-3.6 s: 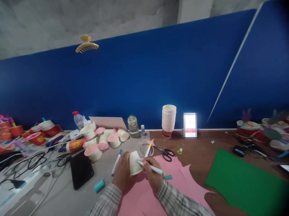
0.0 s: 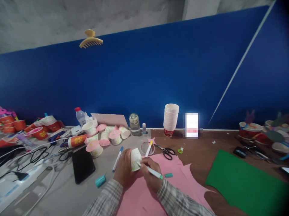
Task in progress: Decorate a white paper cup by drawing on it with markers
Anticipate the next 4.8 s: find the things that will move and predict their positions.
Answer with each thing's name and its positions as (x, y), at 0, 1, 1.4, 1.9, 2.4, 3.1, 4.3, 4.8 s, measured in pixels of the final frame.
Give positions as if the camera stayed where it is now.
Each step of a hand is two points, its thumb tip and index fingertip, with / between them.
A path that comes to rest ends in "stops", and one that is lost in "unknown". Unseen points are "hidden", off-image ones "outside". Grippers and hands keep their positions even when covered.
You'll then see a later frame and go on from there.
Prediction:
white marker with green end: (150, 170) (151, 169) (152, 169) (153, 167) (152, 168) (151, 170) hidden (156, 165)

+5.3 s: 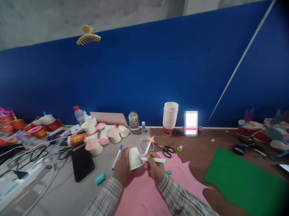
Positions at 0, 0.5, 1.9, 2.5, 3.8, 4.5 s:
white marker with green end: (154, 160) (154, 160) hidden (148, 169) hidden (150, 166)

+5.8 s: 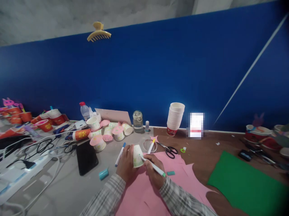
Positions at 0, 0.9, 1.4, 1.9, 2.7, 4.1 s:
right hand: (146, 161)/(143, 158) (144, 163)/(141, 159) (145, 163)/(141, 161) (147, 164)/(142, 163) (143, 165)/(140, 163) (146, 162)/(142, 161)

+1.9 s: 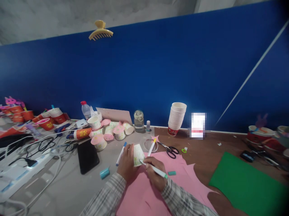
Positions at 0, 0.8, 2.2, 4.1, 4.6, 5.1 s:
white marker with green end: (154, 169) (151, 169) (154, 167) hidden (152, 166) (158, 162)

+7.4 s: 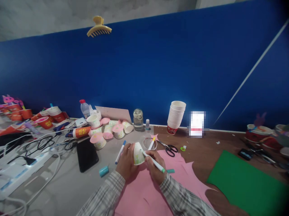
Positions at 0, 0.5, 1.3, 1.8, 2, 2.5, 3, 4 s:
right hand: (147, 157)/(145, 154) (147, 158)/(146, 154) (146, 160)/(144, 157) (147, 160)/(145, 158) (147, 162)/(144, 160) (146, 161)/(144, 158) stops

